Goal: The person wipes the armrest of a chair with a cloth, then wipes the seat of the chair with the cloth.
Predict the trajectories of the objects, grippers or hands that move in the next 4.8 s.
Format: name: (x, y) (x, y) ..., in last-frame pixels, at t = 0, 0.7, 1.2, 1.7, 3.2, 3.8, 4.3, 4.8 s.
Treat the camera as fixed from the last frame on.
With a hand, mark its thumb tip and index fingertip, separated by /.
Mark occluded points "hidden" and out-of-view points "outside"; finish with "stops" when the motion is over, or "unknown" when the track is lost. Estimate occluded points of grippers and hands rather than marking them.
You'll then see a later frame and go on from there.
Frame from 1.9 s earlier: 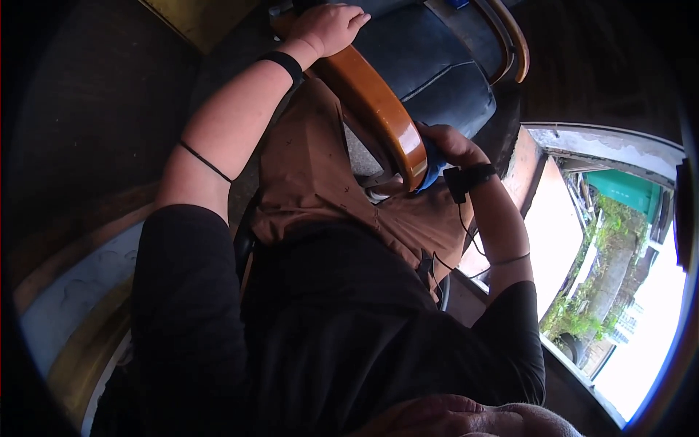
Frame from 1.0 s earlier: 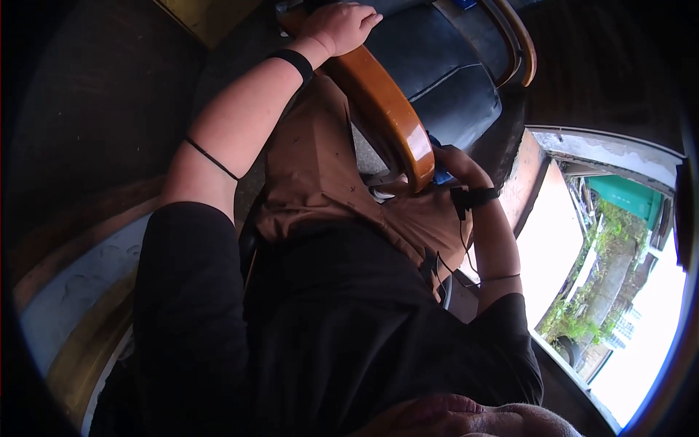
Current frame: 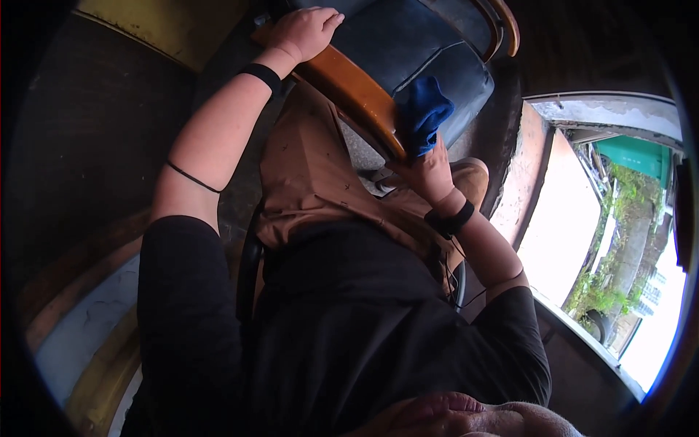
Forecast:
blue cloth: (423, 115) (439, 109) (423, 153) (418, 151) (443, 99) (384, 76) (390, 70) (412, 112)
left hand: (336, 16)/(331, 17) (359, 6)/(347, 13) (359, 1)/(349, 10) (359, 4)/(347, 12) (353, 4)/(346, 8) (347, 11)/(340, 16) (343, 10)/(338, 16) (342, 9)/(337, 16)
right hand: (396, 159)/(408, 120) (415, 143)/(430, 107) (406, 165)/(408, 158) (384, 170)/(394, 167) (497, 110)/(486, 100) (392, 94)/(408, 103) (367, 104)/(400, 97) (403, 146)/(425, 108)

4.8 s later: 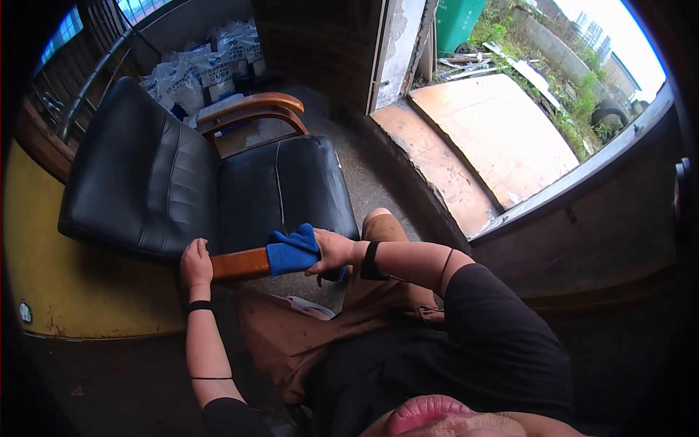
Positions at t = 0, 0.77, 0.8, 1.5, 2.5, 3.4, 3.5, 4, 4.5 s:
blue cloth: (292, 250) (300, 249) (293, 249) (255, 245) (228, 242) (239, 231) (239, 239) (237, 251) (240, 261)
left hand: (200, 239)/(204, 243) (202, 236)/(204, 241) (202, 236)/(204, 240) (198, 239)/(203, 243) (196, 236)/(201, 234) (238, 262)/(240, 249) (224, 266)/(229, 257) (251, 250)/(249, 242) (210, 246)/(208, 255)
right hand: (310, 274)/(296, 239) (310, 274)/(302, 233) (302, 275)/(297, 234) (254, 255)/(277, 253) (226, 252)/(251, 254) (248, 221)/(238, 231) (254, 245)/(254, 235) (271, 257)/(264, 246) (263, 239)/(271, 233)

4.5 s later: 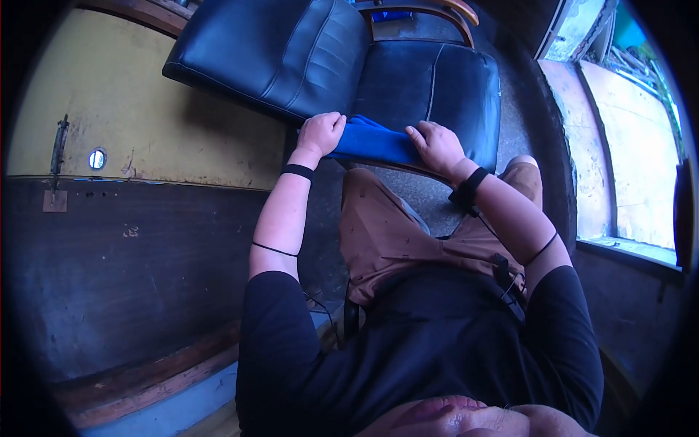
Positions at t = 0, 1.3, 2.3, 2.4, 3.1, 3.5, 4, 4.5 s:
blue cloth: (372, 141) (359, 139) (349, 138) (350, 139) (356, 137) (336, 134) (368, 142) (373, 142)
left hand: (344, 116)/(337, 124) (340, 119)/(338, 124) (347, 115)/(341, 125) (347, 116)/(341, 126) (413, 131)/(408, 137) (323, 116)/(320, 119) (424, 143)/(423, 138) (348, 141)/(342, 142)
right hand: (408, 129)/(416, 127) (415, 129)/(417, 129) (412, 128)/(417, 135) (412, 128)/(417, 136) (418, 128)/(421, 128) (416, 127)/(420, 129) (420, 128)/(420, 122) (412, 148)/(420, 141)

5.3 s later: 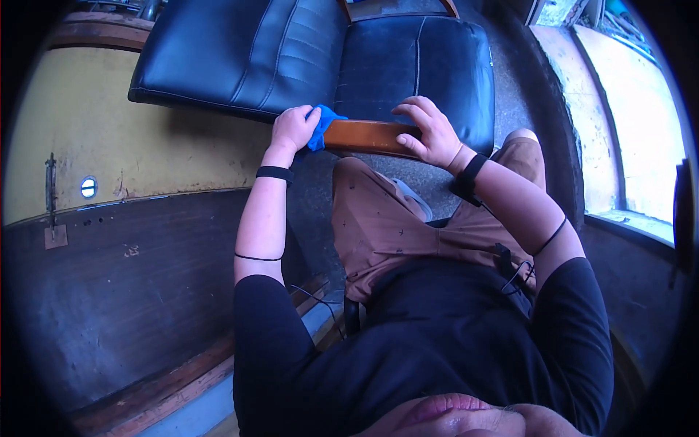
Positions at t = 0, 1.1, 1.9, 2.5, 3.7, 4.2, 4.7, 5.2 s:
left hand: (318, 107)/(309, 115) (391, 115)/(380, 121) (401, 116)/(391, 122) (388, 116)/(375, 117) (335, 105)/(319, 118) (329, 99)/(318, 112) (331, 104)/(316, 114) (333, 111)/(319, 117)
right hand: (397, 139)/(397, 110) (391, 135)/(398, 112) (392, 134)/(398, 113) (393, 132)/(401, 111) (392, 127)/(398, 116) stops

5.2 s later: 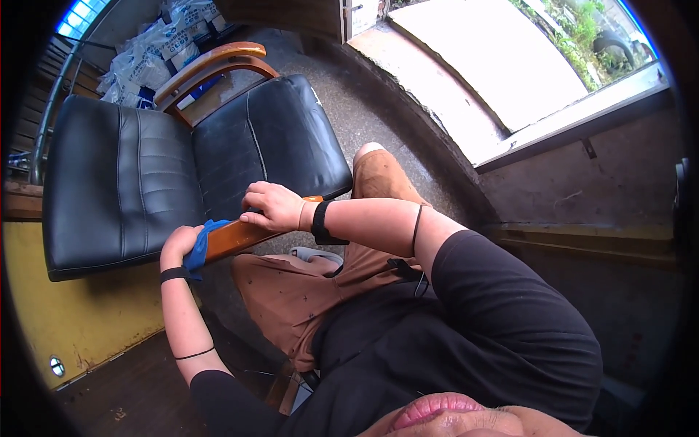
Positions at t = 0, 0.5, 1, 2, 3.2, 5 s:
blue cloth: (200, 245) (204, 240) (195, 243) (192, 250) (189, 251) (183, 254)
left hand: (203, 225)/(197, 235) (196, 222)/(190, 236) (174, 238)/(176, 242) (184, 262)/(175, 255) (184, 260)/(162, 262) (167, 277)/(159, 265)

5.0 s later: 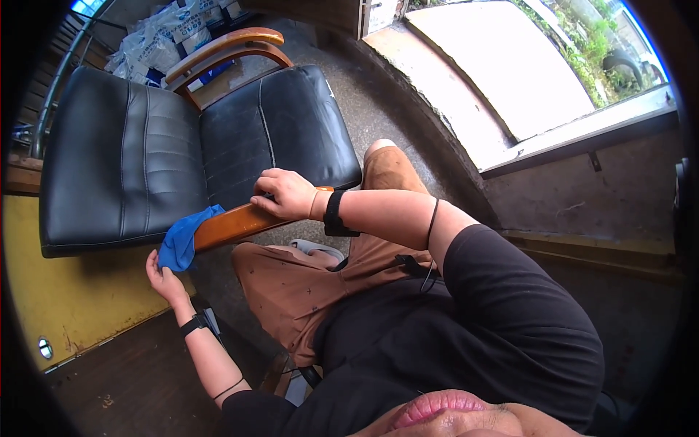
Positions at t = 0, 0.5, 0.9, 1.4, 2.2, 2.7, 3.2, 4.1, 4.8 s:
blue cloth: (182, 239) (194, 225) (200, 221) (188, 221) (214, 214) (221, 208) (205, 218) (206, 243) (216, 231)
left hand: (164, 261)/(157, 249) (181, 217)/(182, 225) (186, 219)/(186, 228) (163, 218)/(169, 221) (202, 209)/(199, 223) (206, 203)/(204, 219) (218, 203)/(213, 216) (180, 253)/(195, 237) (251, 255)/(248, 252)

